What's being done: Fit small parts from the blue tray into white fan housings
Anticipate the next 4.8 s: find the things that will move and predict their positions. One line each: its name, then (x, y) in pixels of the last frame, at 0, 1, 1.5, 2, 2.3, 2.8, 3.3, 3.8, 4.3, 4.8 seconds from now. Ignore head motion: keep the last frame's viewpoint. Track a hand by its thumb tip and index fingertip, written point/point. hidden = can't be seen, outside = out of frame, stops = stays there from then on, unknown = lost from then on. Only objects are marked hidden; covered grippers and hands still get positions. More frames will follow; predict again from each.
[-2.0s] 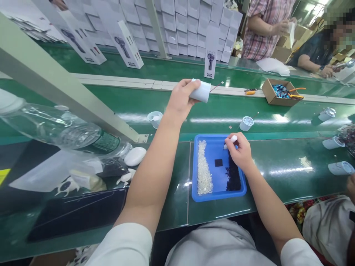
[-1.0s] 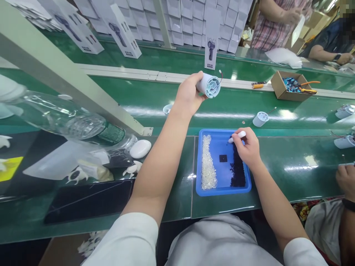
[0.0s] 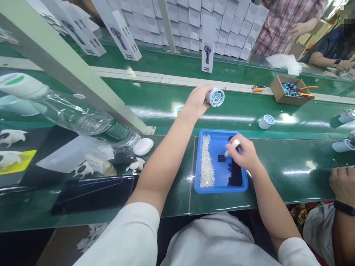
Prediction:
white pen-shaped tool: (232, 148) (246, 130) (242, 130) (231, 135) (233, 133) (239, 132) (236, 132) (238, 134) (235, 129) (228, 143)
white fan housing: (215, 97) (233, 111) (234, 113) (239, 115) (244, 116) (253, 116) (253, 114) (249, 117) (211, 104) (215, 109)
white fan housing: (180, 111) (180, 111) (180, 111) (180, 111) (180, 111) (180, 111) (180, 111) (180, 111) (180, 111) (229, 117)
left hand: (214, 86)/(212, 91) (234, 102)/(227, 106) (234, 105)/(228, 108) unknown
right hand: (225, 145)/(229, 149) (248, 129)/(246, 127) (242, 131)/(240, 127) (231, 137)/(220, 138) (235, 135)/(223, 140) (238, 133)/(228, 134) (234, 135)/(227, 139) (235, 135)/(228, 137) (233, 135)/(230, 130) (224, 140)/(225, 142)

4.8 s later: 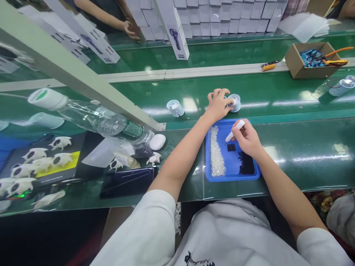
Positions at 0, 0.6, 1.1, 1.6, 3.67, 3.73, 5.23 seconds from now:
white pen-shaped tool: (235, 131) (230, 135) (239, 134) (242, 138) (255, 118) (257, 114) (242, 121)
white fan housing: (218, 95) (224, 104) (224, 104) (224, 104) hidden hidden hidden
white fan housing: (234, 103) (206, 78) (196, 77) (194, 81) (230, 88) (232, 90) (248, 94)
left hand: (231, 108)/(233, 106) (217, 64)/(211, 76) (209, 57)/(201, 70) (207, 52)/(197, 69) (234, 78)/(229, 86) (235, 81)/(232, 88) (232, 78)/(227, 101)
right hand: (230, 128)/(233, 130) (226, 134)/(228, 133) (233, 131)/(238, 134) (234, 134)/(242, 139) (238, 122)/(242, 124) (241, 120)/(244, 121) (243, 123)/(230, 124)

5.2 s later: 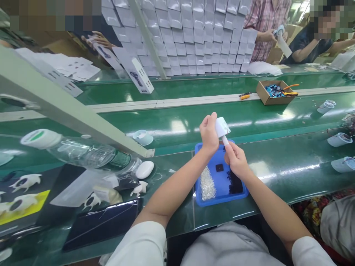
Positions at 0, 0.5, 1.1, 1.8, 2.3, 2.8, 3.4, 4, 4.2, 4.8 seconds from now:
white pen-shaped tool: (226, 142) (227, 139) (219, 152) (223, 152) (227, 153) (232, 144) (227, 148) (231, 142) (230, 143) (228, 145)
white fan housing: (222, 127) (204, 118) (204, 134) (204, 134) (204, 134) (204, 134) (204, 134) hidden hidden hidden
white fan housing: hidden (213, 130) (217, 117) (206, 111) (194, 105) (195, 108) stops
left hand: (214, 110)/(211, 126) (214, 121)/(204, 112) (218, 122)/(215, 121) unknown
right hand: (226, 144)/(216, 145) (225, 143)/(225, 138) (215, 150)/(216, 150) (216, 151)/(219, 154) (223, 149)/(226, 153) (228, 140)/(231, 145) (221, 146)/(225, 150) (225, 140)/(228, 143) (224, 140)/(228, 144) (222, 143)/(227, 146)

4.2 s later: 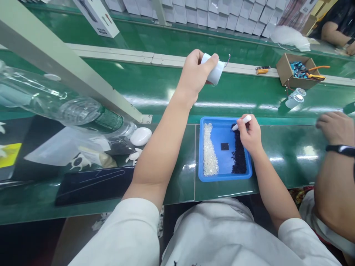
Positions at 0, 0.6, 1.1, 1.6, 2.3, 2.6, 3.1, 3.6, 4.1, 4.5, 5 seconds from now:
white pen-shaped tool: (242, 123) (240, 124) (242, 124) (239, 124) (233, 132) (256, 115) (257, 115) (238, 119) (242, 116) (239, 131) (236, 131)
white fan housing: (213, 69) (213, 70) (214, 71) (214, 70) (223, 80) (234, 87) (240, 92) (240, 98) (236, 84) (229, 93) (220, 104)
white fan housing: (148, 98) (148, 98) (148, 98) (148, 98) (148, 98) (148, 98) (148, 98) (148, 98) (148, 98) (228, 105) (230, 82)
left hand: (216, 54)/(205, 63) (218, 55)/(205, 64) (219, 55)/(206, 62) (219, 56)/(206, 65) (222, 69)/(217, 73) (234, 76)/(229, 83) (240, 83)/(234, 87) (230, 71)/(229, 91) (241, 85)/(231, 79) (219, 110)/(225, 104) (230, 87)/(225, 83)
right hand: (236, 118)/(239, 123) (234, 121)/(238, 126) (236, 120)/(239, 125) (235, 121)/(236, 125) (229, 132)/(231, 133) (257, 117)/(258, 114) (260, 116)/(257, 112) (238, 120)/(229, 123) (241, 120)/(239, 117) (233, 126)/(239, 132) (229, 128)/(236, 134)

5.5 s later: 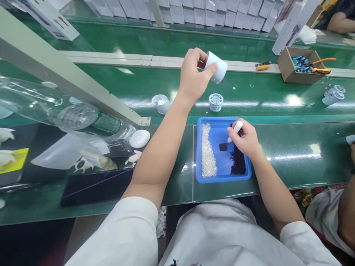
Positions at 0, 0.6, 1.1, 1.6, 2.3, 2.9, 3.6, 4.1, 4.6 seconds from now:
white pen-shaped tool: (235, 131) (238, 131) (236, 137) (237, 136) (236, 134) (252, 117) (251, 115) (236, 119) (245, 117)
white fan housing: (216, 67) (213, 66) (210, 65) (212, 65) (208, 64) (224, 83) (232, 90) (235, 97) (245, 91)
left hand: (217, 66)/(206, 68) (213, 62)/(205, 64) (213, 58)/(202, 62) (212, 61)/(204, 61) (206, 57)/(197, 59) (228, 72)/(224, 79) (238, 84)/(231, 87) (230, 80)/(222, 96) (251, 89)/(237, 91)
right hand: (227, 128)/(234, 133) (230, 129)/(236, 134) (227, 131)/(237, 139) (228, 130)/(237, 138) (227, 129)/(236, 138) (251, 116)/(253, 115) (251, 115)/(249, 111) (232, 122)/(227, 126) (243, 118)/(234, 115)

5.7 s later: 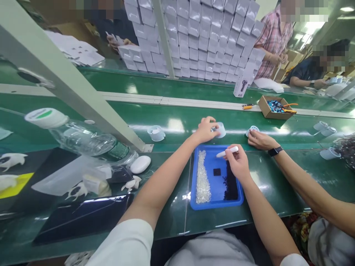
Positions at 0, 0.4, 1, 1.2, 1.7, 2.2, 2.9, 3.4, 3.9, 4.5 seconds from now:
white pen-shaped tool: (227, 151) (220, 159) (217, 160) (223, 159) (230, 163) (228, 164) (231, 163) (239, 145) (239, 144) (234, 146)
white fan housing: (219, 130) (208, 115) (204, 112) (204, 111) (206, 114) (204, 115) (206, 112) (219, 124) (223, 127) (224, 127)
left hand: (218, 134)/(217, 132) (208, 110)/(204, 112) (206, 104)/(202, 105) (205, 104)/(202, 105) (207, 107)/(200, 110) (206, 106)/(198, 108) (206, 104)/(203, 107) (219, 114)/(216, 118) (226, 122)/(223, 123) (225, 120)/(219, 126)
right hand: (225, 150)/(227, 152) (216, 155)/(219, 158) (214, 157)/(217, 159) (216, 157)/(221, 161) (223, 155)/(231, 163) (221, 154)/(229, 164) (224, 155)/(231, 165) (242, 145)/(240, 143) (242, 144)/(239, 142) (232, 148)/(229, 144)

